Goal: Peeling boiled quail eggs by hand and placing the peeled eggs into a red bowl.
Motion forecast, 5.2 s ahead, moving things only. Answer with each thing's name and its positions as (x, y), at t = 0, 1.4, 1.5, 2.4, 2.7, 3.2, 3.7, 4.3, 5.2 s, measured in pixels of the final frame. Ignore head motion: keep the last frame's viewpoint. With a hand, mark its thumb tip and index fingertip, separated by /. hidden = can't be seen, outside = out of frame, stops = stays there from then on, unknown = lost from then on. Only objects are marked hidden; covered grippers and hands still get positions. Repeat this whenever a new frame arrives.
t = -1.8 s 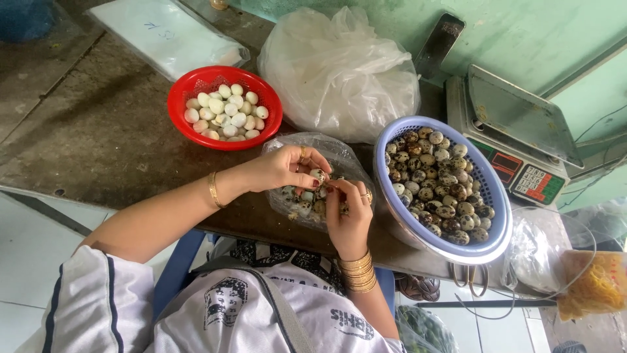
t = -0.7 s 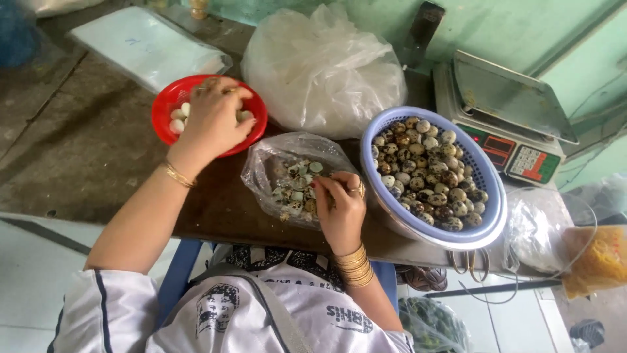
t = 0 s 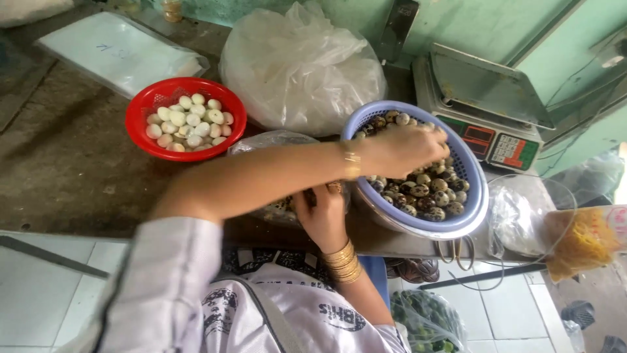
left hand: (416, 161)/(446, 151) (225, 107)/(224, 108) (205, 109)/(202, 111) (249, 139)/(240, 137) (277, 187)/(293, 172) (288, 195)/(293, 174) stops
right hand: (300, 192)/(305, 185) (302, 189)/(307, 176) (300, 187)/(307, 176) (295, 189)/(303, 176) (295, 188)/(304, 179) (305, 184)/(299, 181) (315, 179)/(311, 178) (314, 181)/(305, 177) (305, 183)/(298, 177)

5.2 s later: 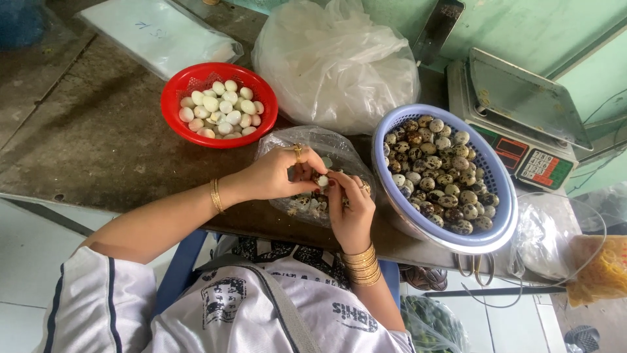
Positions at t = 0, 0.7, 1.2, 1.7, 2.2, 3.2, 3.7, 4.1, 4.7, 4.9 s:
quail egg: (320, 179) (318, 179) (318, 176) (319, 180) (313, 177) (314, 187) (314, 176) (315, 174) (293, 141) hidden
left hand: (319, 188)/(328, 171) (320, 189)/(325, 171) (321, 188)/(325, 170) (320, 196)/(334, 163) (316, 196)/(318, 170) (315, 193)/(331, 167) (319, 182)/(327, 152) (318, 184)/(327, 154) (292, 150)/(305, 123) (274, 114)/(272, 89)
right hand: (335, 180)/(329, 174) (343, 179)/(335, 181) (334, 180)/(329, 177) (341, 183)/(335, 185) (332, 180)/(326, 173) (348, 179)/(341, 177) (324, 183)/(324, 171) (336, 181)/(328, 178) (340, 179)/(334, 167) (330, 179)/(331, 171)

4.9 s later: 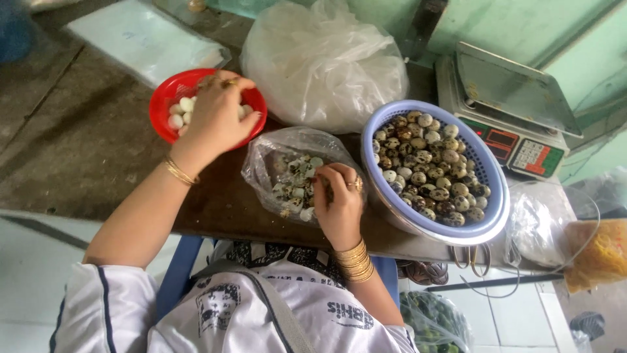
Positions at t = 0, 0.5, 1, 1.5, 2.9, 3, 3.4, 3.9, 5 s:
quail egg: hidden hidden (282, 162) (307, 182) (310, 173) (308, 173) (304, 179) (307, 172) (306, 181)
left hand: (262, 116)/(258, 91) (432, 156)/(432, 156) (284, 166)/(291, 161) (310, 193)/(315, 174) (310, 187)/(316, 162) (311, 187)/(311, 164) (311, 190)/(305, 169) (308, 187)/(312, 163) (308, 191)/(320, 160)
right hand: (320, 177)/(320, 169) (312, 190)/(318, 175) (319, 183)/(314, 172) (325, 183)/(320, 178) (330, 175)/(324, 172) (324, 176)/(320, 171) (320, 180)/(313, 172) (329, 174)/(321, 173) (340, 177)/(331, 175)

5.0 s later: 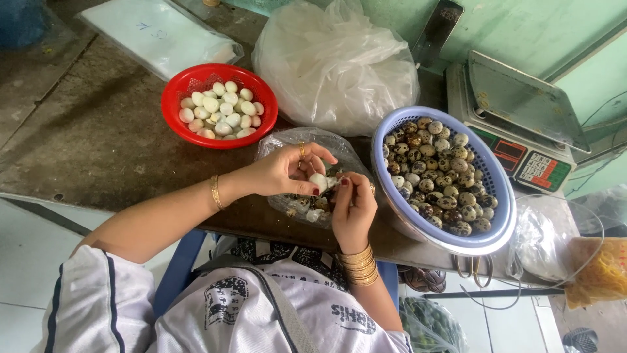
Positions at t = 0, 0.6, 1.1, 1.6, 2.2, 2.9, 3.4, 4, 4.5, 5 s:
quail egg: (317, 182) (321, 176) (323, 179) (255, 101) hidden hidden hidden hidden hidden hidden
left hand: (319, 192)/(332, 162) (319, 188)/(329, 160) (321, 187)/(330, 169) (269, 118)/(267, 99) (459, 212)/(457, 206) (219, 192)/(217, 186) (333, 177)/(337, 179) (323, 190)/(331, 172) (323, 192)/(332, 178) (324, 188)/(330, 167)
right hand: (351, 181)/(342, 178) (338, 180)/(331, 171) (348, 181)/(338, 181) (335, 177)/(331, 174) (332, 189)/(336, 183) (332, 181)/(331, 170) (340, 185)/(337, 180) (344, 180)/(342, 181) (347, 182)/(341, 178) (336, 181)/(334, 176)

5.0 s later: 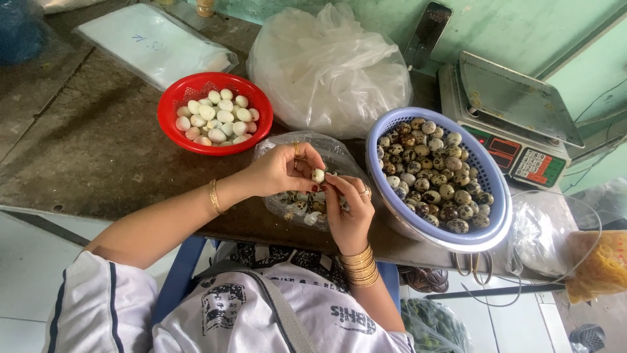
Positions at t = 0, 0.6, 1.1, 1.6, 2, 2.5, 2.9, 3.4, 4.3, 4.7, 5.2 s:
quail egg: (318, 176) (320, 187) (312, 194) (314, 173) (319, 181) (313, 182) (311, 178) (317, 184) (300, 147) hidden hidden
left hand: (318, 189)/(324, 167) (320, 200)/(326, 181) (306, 196)/(322, 192) (312, 177)/(325, 166) (317, 185)/(332, 160) (314, 186)/(328, 172) (316, 188)/(318, 172) (320, 192)/(323, 176) (295, 151)/(302, 143) (344, 141)/(354, 131) (462, 192)/(474, 195)
right hand: (330, 181)/(327, 176) (335, 189)/(333, 191) (343, 185)/(341, 185) (335, 181)/(332, 177) (334, 182)/(326, 174) (340, 181)/(334, 178) (322, 184)/(320, 177) (334, 185)/(326, 182) (325, 181)/(326, 183) (328, 185)/(331, 168) (326, 192)/(328, 186)

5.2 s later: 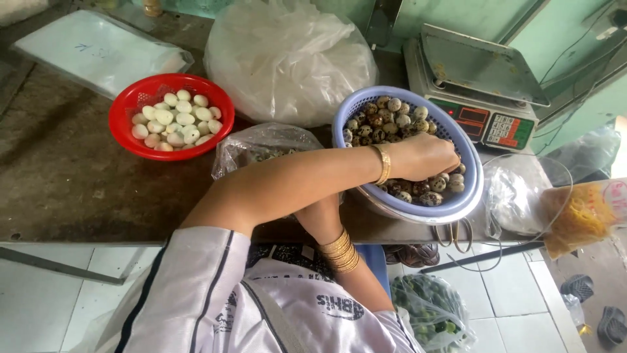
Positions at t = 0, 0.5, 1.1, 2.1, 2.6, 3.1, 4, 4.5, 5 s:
quail egg: hidden hidden (286, 176) (279, 169) (284, 177) (281, 168) (277, 177) (279, 170) (250, 143)
left hand: (433, 165)/(444, 168) (214, 166)/(221, 150) (282, 180)/(285, 165) (284, 181)/(275, 161) (285, 189)/(283, 167) (280, 182)/(284, 157) (280, 186)/(288, 158) (279, 173)/(286, 155) (243, 149)/(252, 117)
right hand: (298, 183)/(300, 176) (304, 170)/(300, 159) (301, 174)/(295, 170) (292, 175)/(291, 166) (304, 173)/(300, 176) (294, 172)/(288, 162) (310, 170)/(298, 169) (290, 175)/(285, 165) (291, 174)/(297, 154)

